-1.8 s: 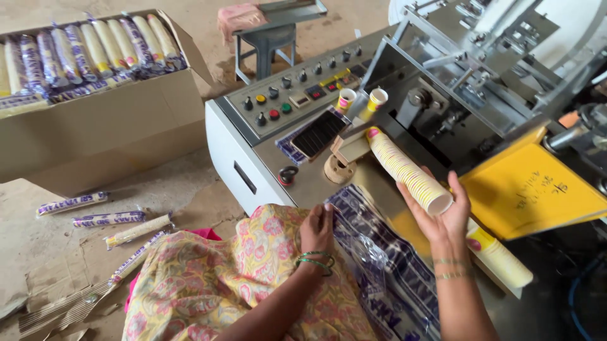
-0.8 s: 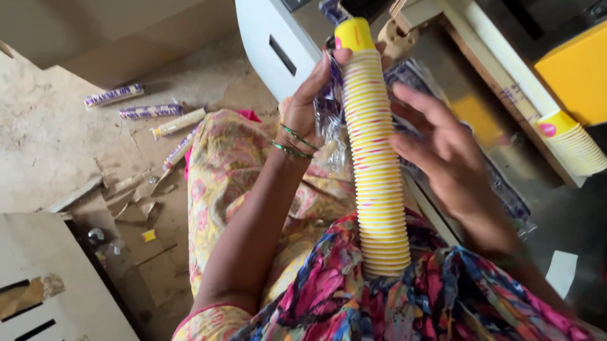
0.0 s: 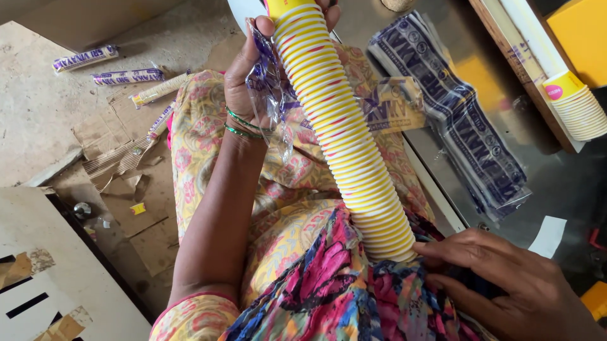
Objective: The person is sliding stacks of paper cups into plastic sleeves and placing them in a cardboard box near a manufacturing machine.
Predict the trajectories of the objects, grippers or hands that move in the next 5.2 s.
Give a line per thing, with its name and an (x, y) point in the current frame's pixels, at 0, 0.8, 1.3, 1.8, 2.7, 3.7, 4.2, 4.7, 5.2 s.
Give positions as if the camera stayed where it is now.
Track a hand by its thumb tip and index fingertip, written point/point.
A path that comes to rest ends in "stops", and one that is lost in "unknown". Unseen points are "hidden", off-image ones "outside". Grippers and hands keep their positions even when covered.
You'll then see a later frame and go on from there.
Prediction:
long stack of yellow paper cups: (340, 128) (341, 132) (341, 130) (339, 125) (326, 113) (312, 106) (305, 108) (296, 107) (280, 107)
clear plastic sleeve with purple print: (289, 109) (291, 113) (289, 113) (286, 108) (267, 100) (242, 74) (231, 68) (225, 79) (211, 84)
left hand: (243, 30)/(298, 4) (252, 33)/(310, 11) (250, 36)/(306, 5) (248, 40)/(271, 40) (228, 24)/outside outside/(226, 10) outside outside (172, 3)/outside
right hand: (434, 289)/(423, 251) (428, 280)/(409, 234) (420, 272)/(403, 225) (407, 261)/(397, 212) (378, 230)/(373, 180) (353, 199)/(358, 131) (344, 181)/(349, 112) (340, 168)/(351, 85) (328, 146)/(344, 56)

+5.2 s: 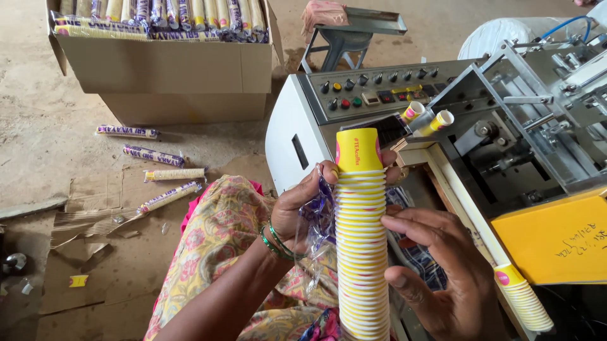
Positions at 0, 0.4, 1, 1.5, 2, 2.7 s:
long stack of yellow paper cups: (361, 242) (359, 241) (390, 235) (406, 239) (403, 242) (397, 250)
clear plastic sleeve with purple print: (319, 218) (315, 219) (339, 226) (373, 162) (370, 225) (430, 183)
left hand: (313, 174)/(334, 176) (315, 174)/(338, 175) (360, 177)/(379, 184) (385, 95)/(396, 79) (438, 123)/(447, 117) (453, 154)/(467, 140)
right hand: (388, 273)/(394, 220) (389, 260)/(391, 208) (385, 221)/(423, 159) (417, 227)/(416, 163) (411, 229)/(416, 177) (407, 221)/(411, 180)

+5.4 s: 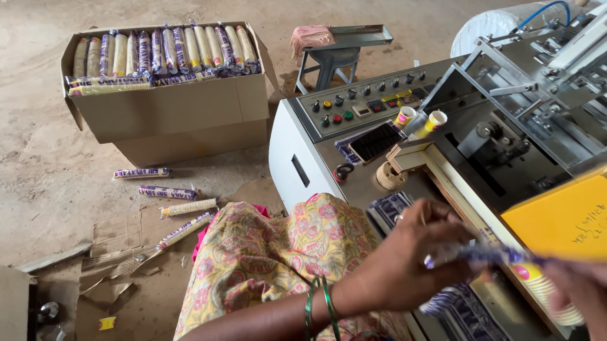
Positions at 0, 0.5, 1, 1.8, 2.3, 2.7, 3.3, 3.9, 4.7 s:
long stack of yellow paper cups: hidden (479, 230) (454, 249) (479, 245) (393, 214) (397, 243) (390, 258) (422, 261) (215, 171)
clear plastic sleeve with purple print: (503, 258) (461, 220) (450, 216) (464, 240) (395, 205) (400, 233) (393, 248) (431, 253) (215, 171)
left hand: (469, 273)/(467, 250) (358, 167)/(369, 163) (410, 223)/(415, 202) (391, 173)/(402, 166) (408, 168)/(410, 158) (432, 207)/(417, 170) (406, 176)/(402, 152) (442, 272)/(439, 200) (303, 217)/(294, 210)

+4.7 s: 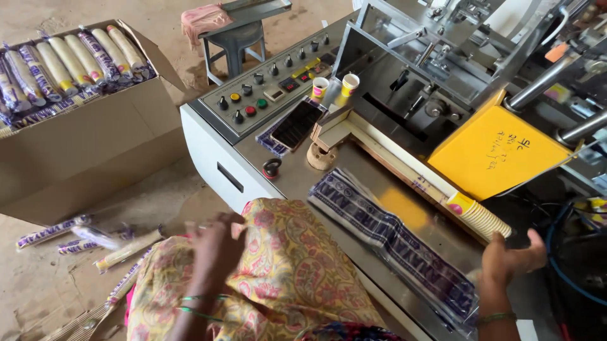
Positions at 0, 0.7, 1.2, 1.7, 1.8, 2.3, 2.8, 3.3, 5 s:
medium stack of yellow paper cups: hidden outside outside outside (593, 199) (443, 183) (414, 164) stops
clear plastic sleeve with purple print: hidden hidden hidden hidden hidden hidden hidden (390, 241) (399, 231)
right hand: (496, 234)/(526, 231) outside outside outside outside (440, 191)/(436, 188) (388, 222)/(390, 210) (351, 234)/(355, 223) (362, 209)/(368, 209)

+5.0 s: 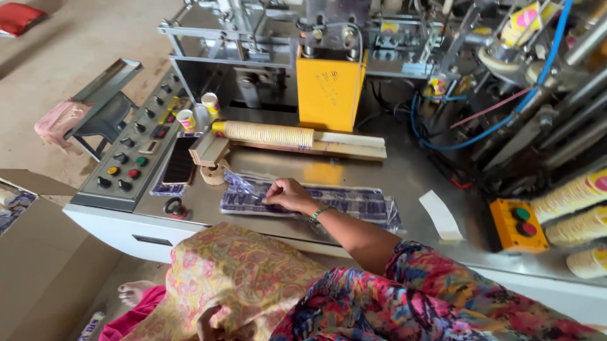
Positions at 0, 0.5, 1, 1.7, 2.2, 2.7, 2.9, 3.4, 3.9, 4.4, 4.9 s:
clear plastic sleeve with purple print: (303, 199) (299, 205) (319, 233) (318, 198) (324, 192) (329, 205) (319, 222) (307, 216) (313, 236) (300, 240) (304, 244)
right hand: (264, 203)/(271, 199) (265, 185)/(256, 183) (299, 222)/(299, 216) (384, 154)/(380, 154) (387, 136)/(386, 133) (385, 142)/(386, 139) (360, 159)/(356, 153) (326, 167)/(322, 154) (274, 219)/(274, 220) (261, 218)/(259, 212) (262, 223)/(260, 216)

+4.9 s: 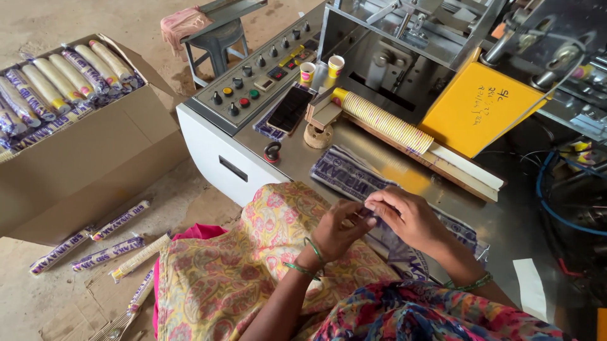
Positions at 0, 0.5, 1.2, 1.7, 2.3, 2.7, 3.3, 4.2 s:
clear plastic sleeve with purple print: (396, 248) (398, 249) (397, 252) (389, 256) (387, 257) (346, 234) (329, 196) (332, 194)
single yellow paper cup: hidden hidden hidden hidden hidden hidden (433, 153) (440, 163)
left hand: (372, 222)/(367, 208) (369, 215)/(359, 227) (369, 226)/(361, 226) (364, 221)/(346, 226) (357, 214)/(359, 206) (334, 207)/(335, 202) (300, 191)/(303, 197) (300, 189)/(304, 197)
right hand: (372, 208)/(370, 200) (373, 205)/(371, 198) (375, 207)/(374, 195) (365, 215)/(368, 207) (368, 208)/(378, 212) (354, 250)/(362, 254) (435, 151)/(433, 147) (450, 159)/(450, 154)

